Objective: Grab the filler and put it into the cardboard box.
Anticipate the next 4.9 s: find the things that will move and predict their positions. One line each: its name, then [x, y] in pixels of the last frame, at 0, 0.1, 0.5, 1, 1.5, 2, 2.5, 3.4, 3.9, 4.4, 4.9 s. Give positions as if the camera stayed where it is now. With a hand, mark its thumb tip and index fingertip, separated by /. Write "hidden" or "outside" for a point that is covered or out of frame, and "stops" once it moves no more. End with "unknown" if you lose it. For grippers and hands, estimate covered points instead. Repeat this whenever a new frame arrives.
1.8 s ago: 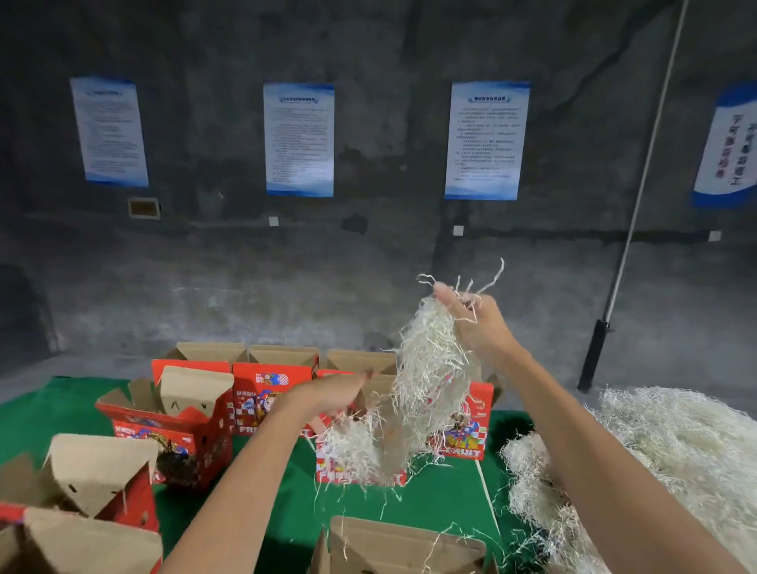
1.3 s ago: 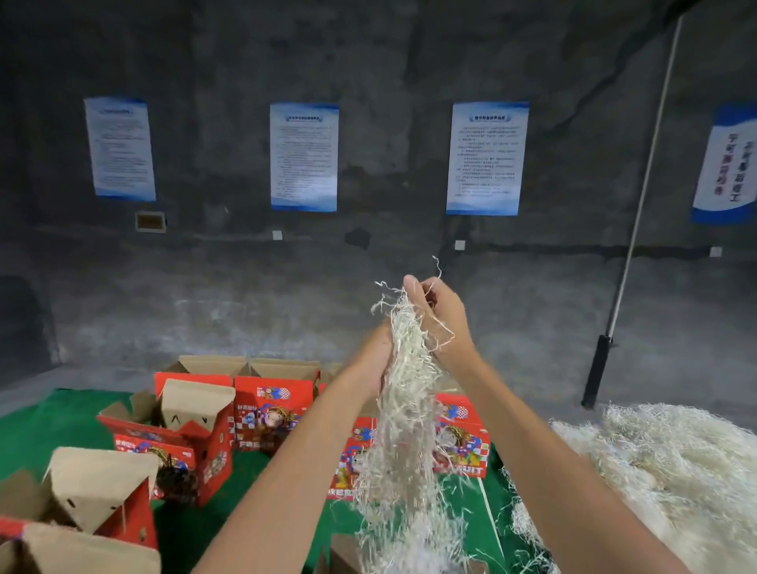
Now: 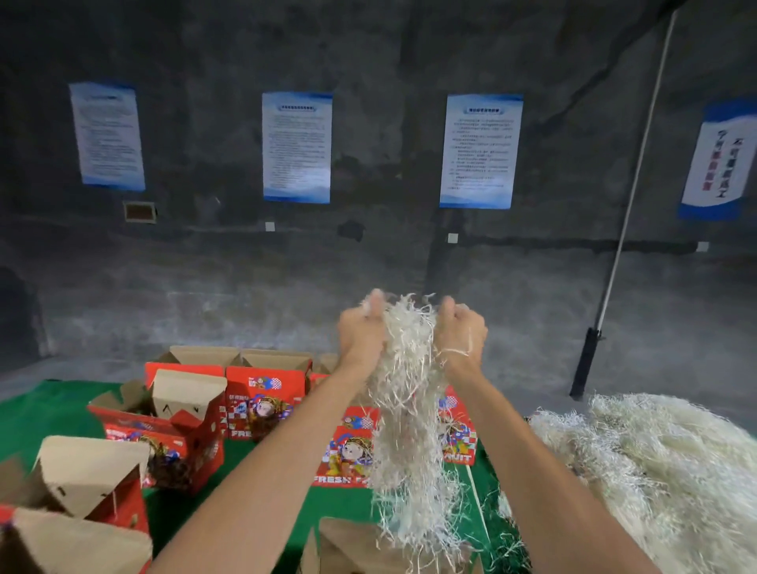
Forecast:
bunch of shredded paper filler: [410, 420] [406, 391] [416, 400] [407, 375] [396, 373] [379, 351] [394, 391] [407, 409] [412, 415] [406, 531] outside
left hand: [371, 290]/[368, 328] [336, 286]/[336, 320] [326, 297]/[327, 331] [383, 318]/[370, 318] [365, 301]/[372, 319] [360, 328]/[348, 342] [401, 344]/[388, 346] [367, 335]/[352, 356] [341, 345]/[349, 368] [339, 433]/[345, 459] outside
right hand: [454, 303]/[453, 332] [479, 305]/[478, 331] [487, 308]/[487, 335] [444, 283]/[420, 306] [434, 408]/[399, 419] [417, 331]/[409, 311] [412, 323]/[408, 348] [429, 343]/[430, 373] [472, 362]/[473, 385] [469, 451]/[472, 483] outside

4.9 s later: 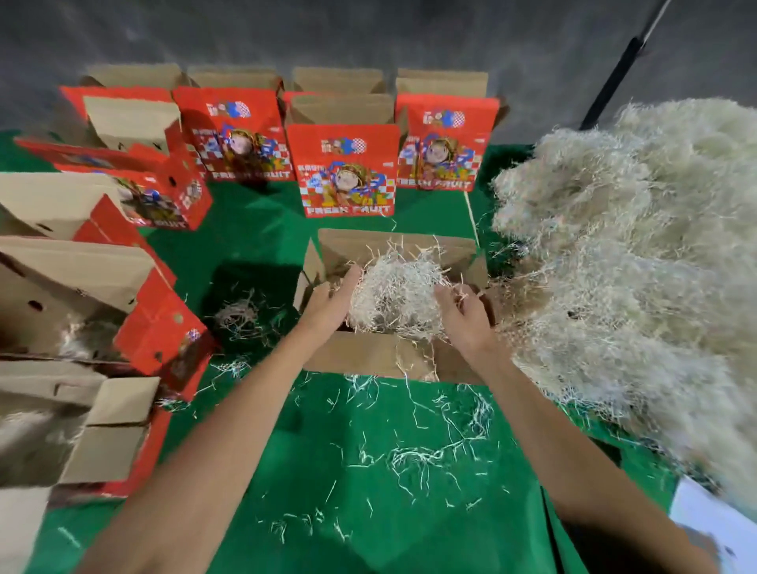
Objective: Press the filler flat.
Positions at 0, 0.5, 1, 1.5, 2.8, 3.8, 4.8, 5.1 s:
bunch of shredded paper filler: [399, 296] [391, 318] [387, 297] [387, 328] [376, 341] [372, 335] [374, 334] [375, 327]
left hand: [364, 265]/[352, 275] [354, 332]/[340, 294] [382, 308]/[386, 314] [356, 332]/[361, 329] [345, 353]/[350, 340] [328, 349]/[332, 345] [333, 342]/[351, 325] [351, 352]/[356, 349]
right hand: [439, 284]/[446, 286] [429, 297]/[437, 293] [407, 319]/[404, 316] [413, 343]/[397, 319] [403, 344]/[396, 331] [403, 367]/[410, 361] [395, 348]/[401, 334] [389, 356]/[388, 354]

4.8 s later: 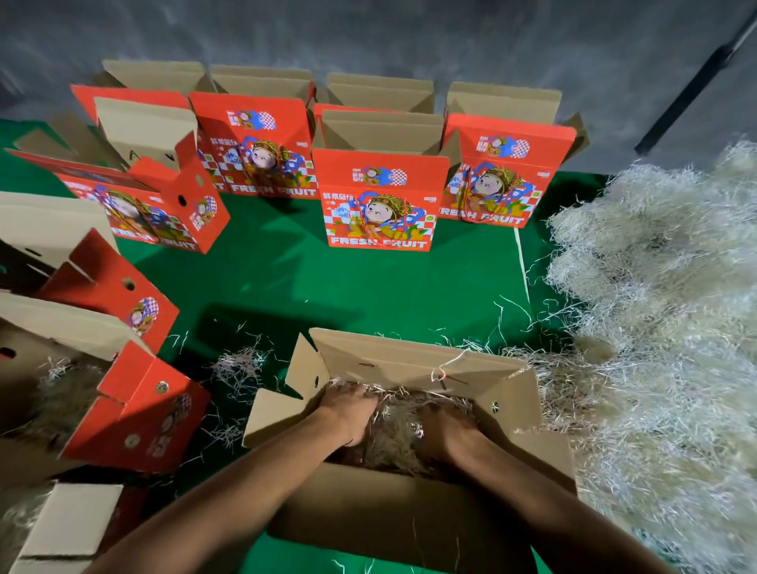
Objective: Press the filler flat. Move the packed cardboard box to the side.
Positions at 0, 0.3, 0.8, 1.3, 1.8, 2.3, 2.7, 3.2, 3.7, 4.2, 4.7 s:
bunch of shredded paper filler: [396, 430] [398, 418] [401, 436] [392, 420] [404, 425] [400, 421] [387, 515] stops
red cardboard fruit box: [408, 440] [408, 440] [408, 440] [408, 440] [408, 440] [408, 440] [415, 465] [410, 471] [365, 463] [297, 375] [210, 305]
left hand: [345, 424]/[369, 398] [365, 441]/[372, 434] [355, 424]/[373, 406] [340, 424]/[351, 384] [356, 431]/[352, 428] [368, 414]/[361, 407] [394, 345]/[391, 328] [319, 398]/[289, 362] [271, 400]/[268, 389] [229, 317]/[228, 280] [148, 261]/[139, 258]
right hand: [420, 441]/[428, 417] [411, 450]/[410, 441] [423, 426]/[432, 430] [437, 431]/[438, 402] [421, 447]/[432, 433] [441, 417]/[438, 414] [479, 281]/[476, 235] [492, 399]/[519, 369] [473, 408]/[472, 419] [409, 343]/[406, 360] [300, 285]/[300, 301]

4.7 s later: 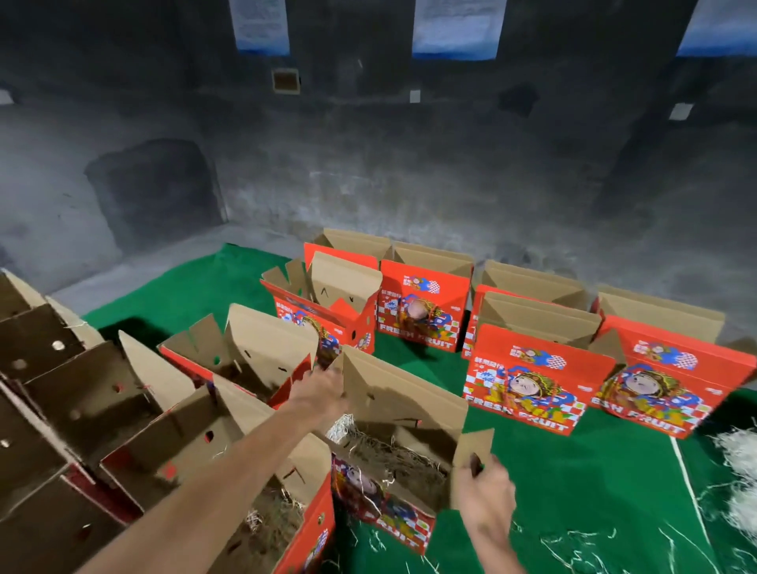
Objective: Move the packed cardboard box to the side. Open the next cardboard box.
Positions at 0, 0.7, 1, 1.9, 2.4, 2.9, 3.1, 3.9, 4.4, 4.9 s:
red cardboard fruit box: [393, 452] [310, 412] [274, 391] [261, 380] stops
red cardboard fruit box: [535, 369] [535, 369] [535, 369] [535, 369] [529, 358] [531, 415] [541, 479] outside outside outside
red cardboard fruit box: [242, 355] [195, 343] [166, 326] [169, 316] stops
left hand: [350, 395]/[338, 388] [268, 374]/[268, 357] [251, 365]/[245, 345] [394, 330]/[394, 329] [530, 358]/[537, 330] [533, 396]/[533, 403] [539, 472]/[547, 477] outside outside outside
right hand: [471, 454]/[470, 471] [361, 409]/[363, 423] [319, 392]/[322, 399] [402, 346]/[401, 346] [558, 379]/[558, 342] [571, 412]/[560, 408] [583, 491]/[569, 483] outside outside outside

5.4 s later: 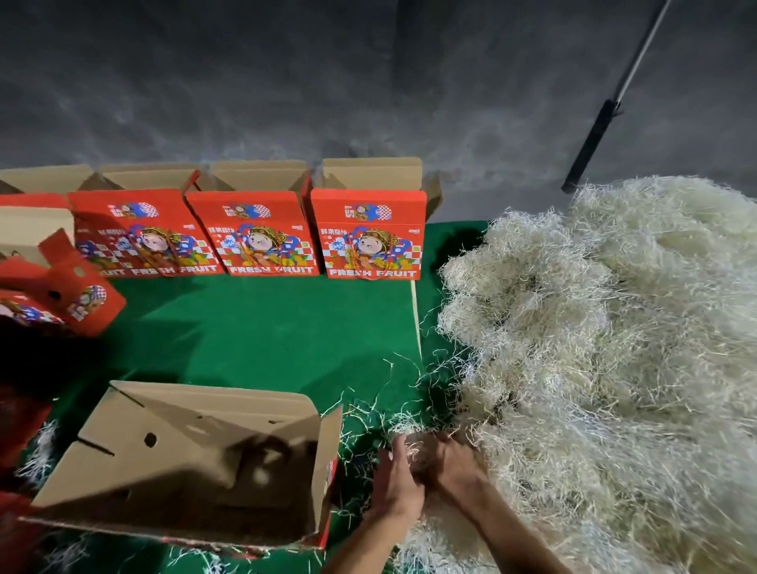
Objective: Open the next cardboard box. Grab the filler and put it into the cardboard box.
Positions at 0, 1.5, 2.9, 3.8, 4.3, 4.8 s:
red cardboard fruit box: [195, 467] [195, 467] [195, 467] [132, 559] outside outside
bunch of shredded paper filler: [426, 456] [328, 291] [176, 435] [137, 517] [177, 464] [156, 498]
left hand: [419, 488]/[403, 429] [301, 334]/[309, 326] [123, 467]/[121, 482] [111, 523]/[108, 527] [120, 457]/[140, 471] [134, 500]/[138, 517]
right hand: [427, 451]/[433, 452] [283, 274]/[355, 271] [217, 445]/[249, 411] [259, 442]/[262, 428] [253, 392]/[246, 395] [188, 522]/[221, 528]

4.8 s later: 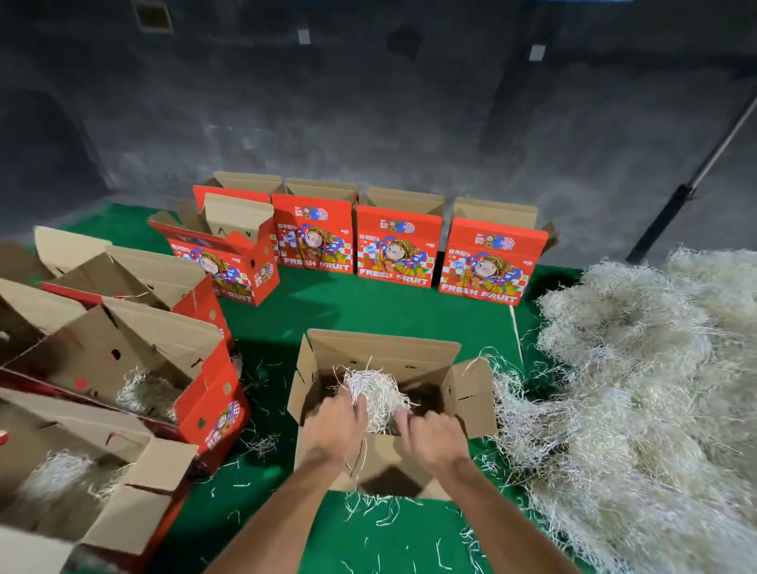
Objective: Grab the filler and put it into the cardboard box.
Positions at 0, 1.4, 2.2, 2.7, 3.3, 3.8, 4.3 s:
bunch of shredded paper filler: [373, 399] [401, 407] [399, 406] [404, 434] [401, 425] [411, 427] [416, 427]
left hand: [361, 396]/[354, 412] [402, 406]/[368, 389] [374, 407]/[381, 413] [345, 410]/[354, 415] [387, 404]/[391, 403] [401, 415]/[395, 422] [371, 396]/[368, 411]
right hand: [401, 416]/[412, 432] [425, 379]/[399, 390] [412, 409]/[402, 424] [473, 417]/[456, 432] [429, 398]/[428, 419] [439, 398]/[426, 429] [469, 402]/[454, 406]

